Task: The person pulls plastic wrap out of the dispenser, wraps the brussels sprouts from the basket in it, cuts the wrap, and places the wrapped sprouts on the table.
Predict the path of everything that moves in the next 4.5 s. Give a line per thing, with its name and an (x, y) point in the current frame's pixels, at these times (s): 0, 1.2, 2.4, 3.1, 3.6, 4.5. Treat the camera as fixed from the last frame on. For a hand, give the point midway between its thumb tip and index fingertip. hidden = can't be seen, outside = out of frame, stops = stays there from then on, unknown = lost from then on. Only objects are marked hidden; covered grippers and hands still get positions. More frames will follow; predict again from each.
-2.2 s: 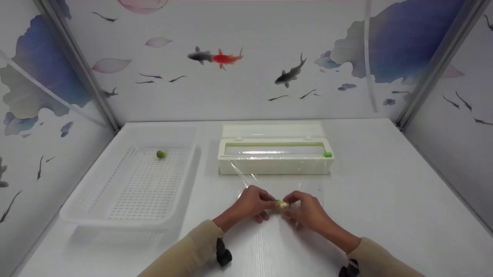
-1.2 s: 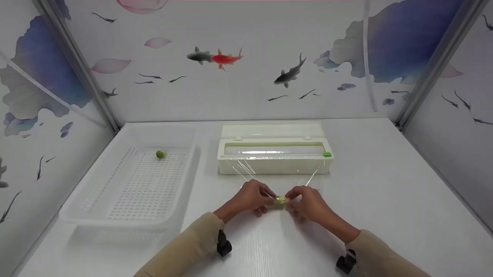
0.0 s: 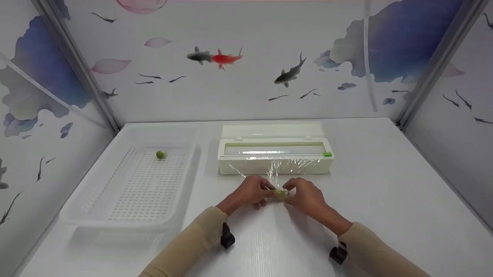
green brussels sprout: (280, 195) (280, 187) (278, 182) stops
clear plastic wrap sheet: (279, 174) (278, 171) (278, 169) (278, 168) (278, 167) (295, 180)
left hand: (279, 194) (278, 188) (279, 184) (279, 182) (279, 180) (297, 151)
right hand: (288, 195) (288, 187) (287, 185) (288, 183) (287, 180) (318, 153)

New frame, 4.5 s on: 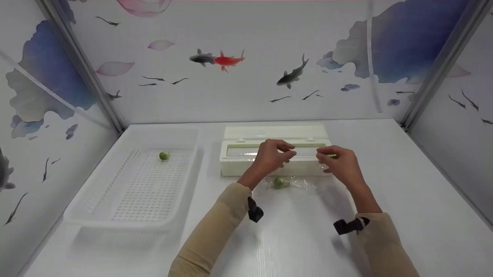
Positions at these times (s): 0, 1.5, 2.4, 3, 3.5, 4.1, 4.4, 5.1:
green slide cutter: hidden (330, 156) (318, 157) (317, 157) (308, 157) (291, 156) (285, 156) (282, 156)
left hand: (299, 153) (332, 155) (320, 156) (317, 156) (309, 156) (292, 157) (287, 157) (282, 159)

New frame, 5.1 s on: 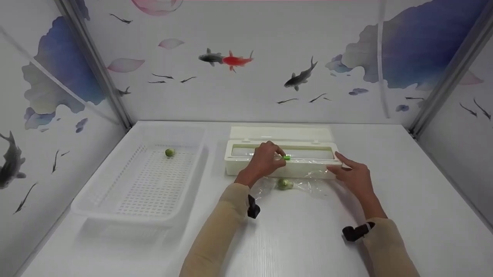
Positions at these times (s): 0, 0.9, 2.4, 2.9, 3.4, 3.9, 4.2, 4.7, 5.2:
green slide cutter: (287, 158) (282, 157) (236, 155) (230, 155) stops
left hand: (286, 161) (283, 159) (238, 156) (232, 156) (228, 158) (237, 165) (240, 166) (243, 166) (244, 170)

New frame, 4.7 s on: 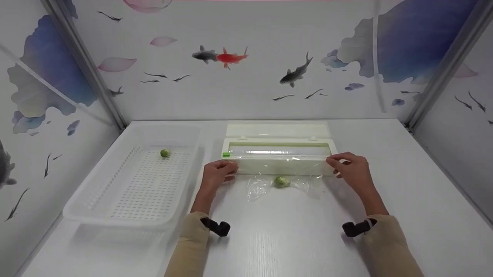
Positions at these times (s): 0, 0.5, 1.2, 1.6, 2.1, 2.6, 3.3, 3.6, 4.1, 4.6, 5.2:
left hand: (240, 165) (241, 169) (242, 181) (240, 188) (238, 190) (246, 169) (276, 166) (281, 171) (282, 179) (282, 185) (281, 186)
right hand: (330, 159) (329, 165) (329, 175) (328, 180) (327, 185) (329, 172) (298, 167) (292, 172) (289, 180) (289, 184) (285, 185)

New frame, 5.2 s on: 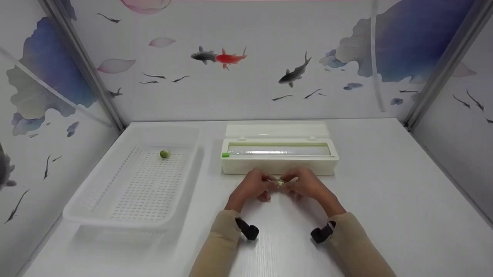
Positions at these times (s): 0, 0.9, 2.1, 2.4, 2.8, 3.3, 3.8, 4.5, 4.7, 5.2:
green brussels sprout: (280, 184) (278, 188) (284, 212) (283, 207) (282, 205) (281, 206) (283, 210) (282, 215) stops
clear plastic wrap sheet: (280, 185) (278, 189) (285, 214) (284, 211) (284, 207) (286, 201) stops
left hand: (280, 186) (282, 182) (287, 206) (285, 203) (284, 199) (284, 200) (285, 205) stops
right hand: (284, 185) (283, 188) (291, 204) (291, 208) (288, 207) stops

